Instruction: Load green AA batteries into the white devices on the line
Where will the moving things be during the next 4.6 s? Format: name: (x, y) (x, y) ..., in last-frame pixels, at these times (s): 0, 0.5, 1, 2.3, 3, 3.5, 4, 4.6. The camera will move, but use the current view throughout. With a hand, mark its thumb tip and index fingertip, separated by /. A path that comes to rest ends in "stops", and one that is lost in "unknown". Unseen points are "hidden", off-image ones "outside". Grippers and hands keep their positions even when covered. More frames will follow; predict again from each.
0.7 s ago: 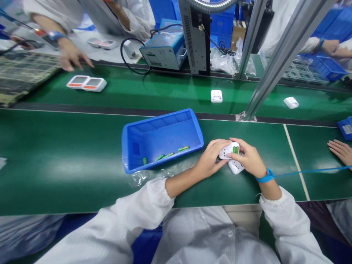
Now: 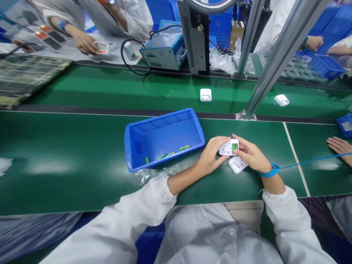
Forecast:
white device: (229, 147) (230, 148) (254, 138) (305, 137) stops
white device: (206, 95) (206, 95) (206, 95) (175, 93) (232, 160) (217, 154) hidden hidden
white device: (282, 100) (282, 100) (282, 100) (260, 100) (271, 123) (266, 139) stops
bunch of green AA batteries: (235, 147) (237, 148) (259, 143) hidden hidden hidden hidden hidden
bunch of green AA batteries: hidden hidden hidden hidden hidden (181, 144) (181, 144) (172, 127)
left hand: (230, 156)/(232, 140) (230, 157)/(235, 144) (227, 163)/(235, 150) (177, 100)/(177, 96) (233, 169)/(237, 153) (230, 165)/(230, 148) (228, 162)/(230, 150) unknown
right hand: (232, 152)/(230, 136) (234, 151)/(229, 138) (258, 146)/(256, 134) (254, 107)/(259, 99) (268, 129)/(277, 117) (237, 145)/(232, 136) (181, 144)/(179, 147) (172, 132)/(168, 126)

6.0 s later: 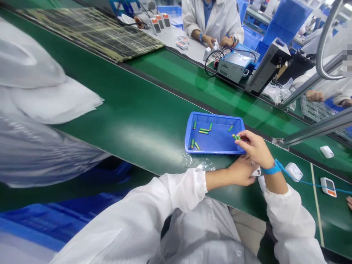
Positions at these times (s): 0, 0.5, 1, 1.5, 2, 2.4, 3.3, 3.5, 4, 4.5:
white device: hidden (259, 165) (260, 164) (260, 164) (259, 165) (259, 165) (259, 165) (261, 165) (273, 171) (273, 174)
bunch of green AA batteries: (237, 137) (268, 163) (266, 163) (262, 166) (257, 166) (263, 168) (257, 165) (258, 165) (264, 170) (263, 172)
right hand: (236, 140)/(235, 137) (268, 163)/(266, 159) (264, 163)/(263, 161) (262, 165)/(258, 162) (262, 170)/(255, 162) (264, 170)/(266, 154) (259, 174)/(253, 170) (261, 170)/(258, 164) (267, 173)/(262, 163) (266, 177)/(261, 162)

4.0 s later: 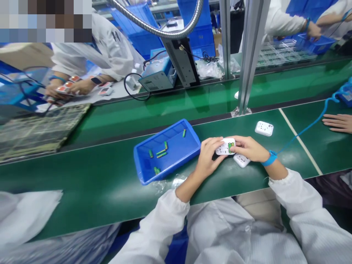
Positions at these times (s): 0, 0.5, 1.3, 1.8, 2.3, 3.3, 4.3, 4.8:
white device: (241, 160) (241, 160) (248, 156) (235, 145) hidden hidden hidden hidden
white device: (225, 147) (227, 150) (306, 130) (303, 126) stops
white device: (265, 128) (265, 128) (265, 128) (251, 134) (227, 144) stops
white device: (237, 95) (237, 95) (237, 95) (237, 95) (237, 95) (203, 139) hidden hidden
bunch of green AA batteries: (162, 153) (162, 153) (162, 153) (162, 153) (162, 153) (162, 153) (162, 153) (167, 135)
left hand: (227, 155)/(225, 143) (226, 156)/(225, 146) (245, 168)/(253, 162) (233, 153)/(235, 146) (236, 152)/(236, 143) (235, 150)/(231, 140) unknown
right hand: (229, 150)/(223, 142) (230, 153)/(223, 141) (308, 138)/(306, 128) (256, 138)/(254, 127) (220, 120)/(219, 114) (224, 129)/(221, 122) (164, 154)/(161, 155) (167, 140)/(166, 134)

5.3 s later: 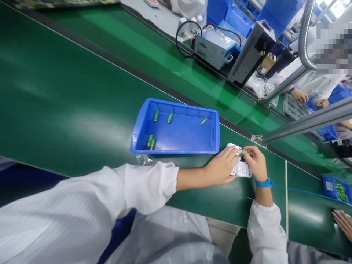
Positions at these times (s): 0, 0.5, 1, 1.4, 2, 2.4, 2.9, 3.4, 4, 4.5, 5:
white device: (234, 150) (232, 152) (233, 151) (233, 151) (233, 151) (234, 151) (234, 151) (235, 150) (237, 153) (242, 156) (249, 156)
left hand: (237, 176)/(238, 155) (235, 176)/(239, 155) (236, 176)/(238, 155) (236, 176)/(239, 155) (236, 176)/(240, 156) (236, 175)/(240, 156) (236, 176)/(237, 158) (235, 175)/(239, 157) (235, 178)/(238, 163) (231, 176)/(237, 159) (232, 176)/(240, 159)
right hand: (242, 151)/(244, 149) (241, 152)/(240, 152) (242, 156)/(238, 150) (242, 158)/(236, 152) (242, 158)/(250, 144) (243, 157)/(246, 154) (247, 155)/(242, 154) (239, 163)/(235, 154) (238, 155)/(239, 149) (238, 159)/(243, 152) (243, 158)/(242, 150)

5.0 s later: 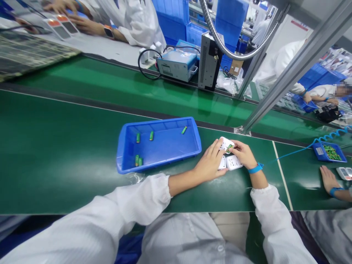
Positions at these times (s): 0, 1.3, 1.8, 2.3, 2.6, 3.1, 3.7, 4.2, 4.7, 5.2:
white device: (222, 163) hidden hidden hidden hidden hidden (219, 152) stops
white device: (226, 144) (204, 170) (204, 170) (204, 170) (204, 170) hidden hidden hidden hidden hidden
bunch of green AA batteries: (139, 161) (139, 161) (148, 160) (153, 145) (173, 145) (168, 143) (229, 147) (225, 147) (222, 149) (223, 150)
right hand: (228, 149)/(227, 143) (142, 161)/(132, 163) (152, 161)/(145, 159) (153, 148)/(152, 149) (176, 146)/(175, 146) (171, 146)/(164, 145) (227, 149)/(228, 145) (223, 149)/(222, 147) (226, 154)/(219, 150) (226, 154)/(224, 142)

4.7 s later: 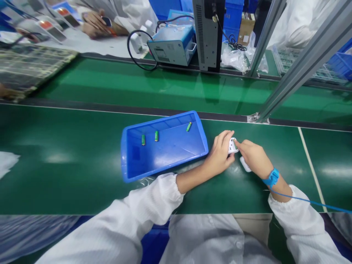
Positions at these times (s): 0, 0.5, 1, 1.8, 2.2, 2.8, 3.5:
bunch of green AA batteries: (236, 143) (237, 144) (237, 145) (237, 147) (235, 144) (235, 143) (243, 146)
left hand: (230, 153)/(235, 132) (233, 152)/(235, 133) (233, 152)/(236, 133) (233, 152)/(236, 133) (233, 153)/(236, 134) (233, 153)/(235, 135) (238, 156)/(243, 141)
right hand: (240, 148)/(232, 143) (241, 149)/(237, 135) (238, 147)/(233, 141) (236, 150)/(231, 143) (239, 152)/(233, 150) (238, 149)/(235, 139) (239, 153)/(235, 138)

